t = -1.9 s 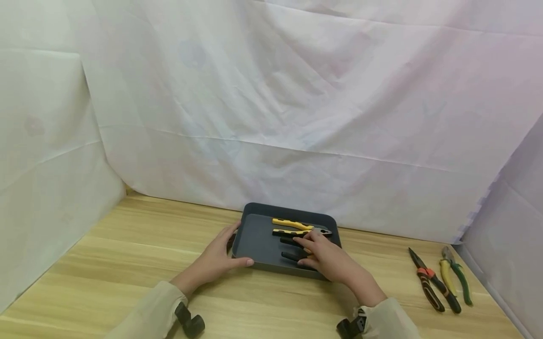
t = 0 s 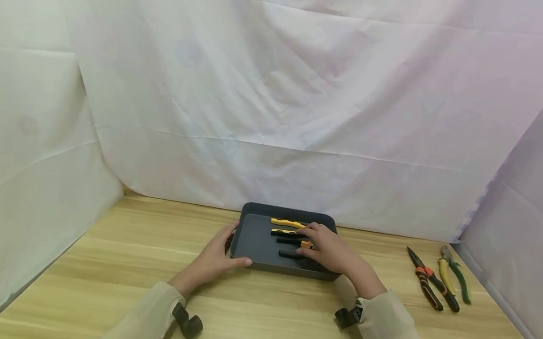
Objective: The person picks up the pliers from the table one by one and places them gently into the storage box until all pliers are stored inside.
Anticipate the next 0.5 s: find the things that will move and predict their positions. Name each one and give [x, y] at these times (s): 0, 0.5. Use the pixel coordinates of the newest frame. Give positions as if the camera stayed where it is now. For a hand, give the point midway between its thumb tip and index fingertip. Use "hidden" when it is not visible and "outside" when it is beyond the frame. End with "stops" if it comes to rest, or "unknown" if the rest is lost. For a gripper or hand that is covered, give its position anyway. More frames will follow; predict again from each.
right hand: [298, 244] [311, 236]

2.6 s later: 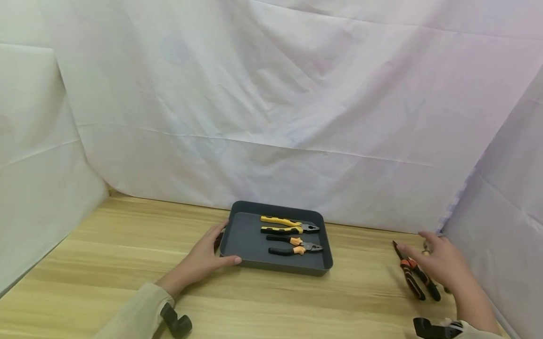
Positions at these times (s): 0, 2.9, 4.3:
red and black long-nose pliers: [413, 270] hidden [354, 214]

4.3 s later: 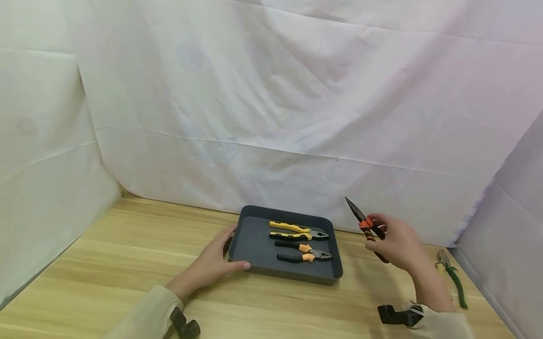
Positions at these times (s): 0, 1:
red and black long-nose pliers: [369, 228] [327, 211]
right hand: [369, 232] [328, 213]

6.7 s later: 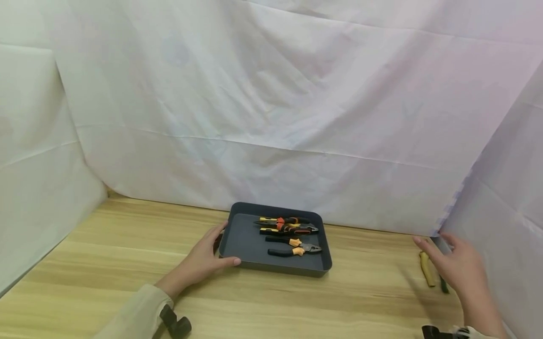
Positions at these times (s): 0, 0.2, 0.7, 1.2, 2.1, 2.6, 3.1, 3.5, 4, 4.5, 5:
yellow and green pliers: [431, 266] [431, 266] [431, 266] [431, 262] [430, 262] [429, 262] [428, 263] [426, 262] [422, 257] [417, 250] [406, 238]
right hand: [436, 238] [438, 243] [439, 261] [436, 270] unknown

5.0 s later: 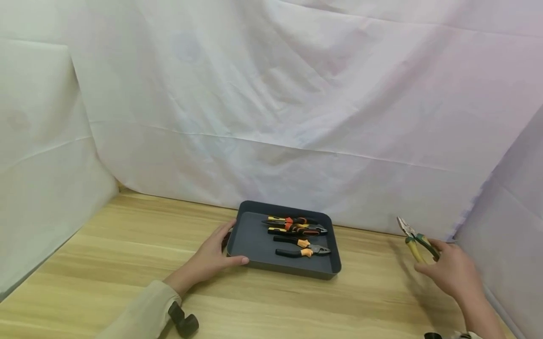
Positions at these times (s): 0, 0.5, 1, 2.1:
yellow and green pliers: [419, 244] [397, 228] [365, 214] [327, 215]
right hand: [426, 254] [403, 239] [373, 224] [332, 223]

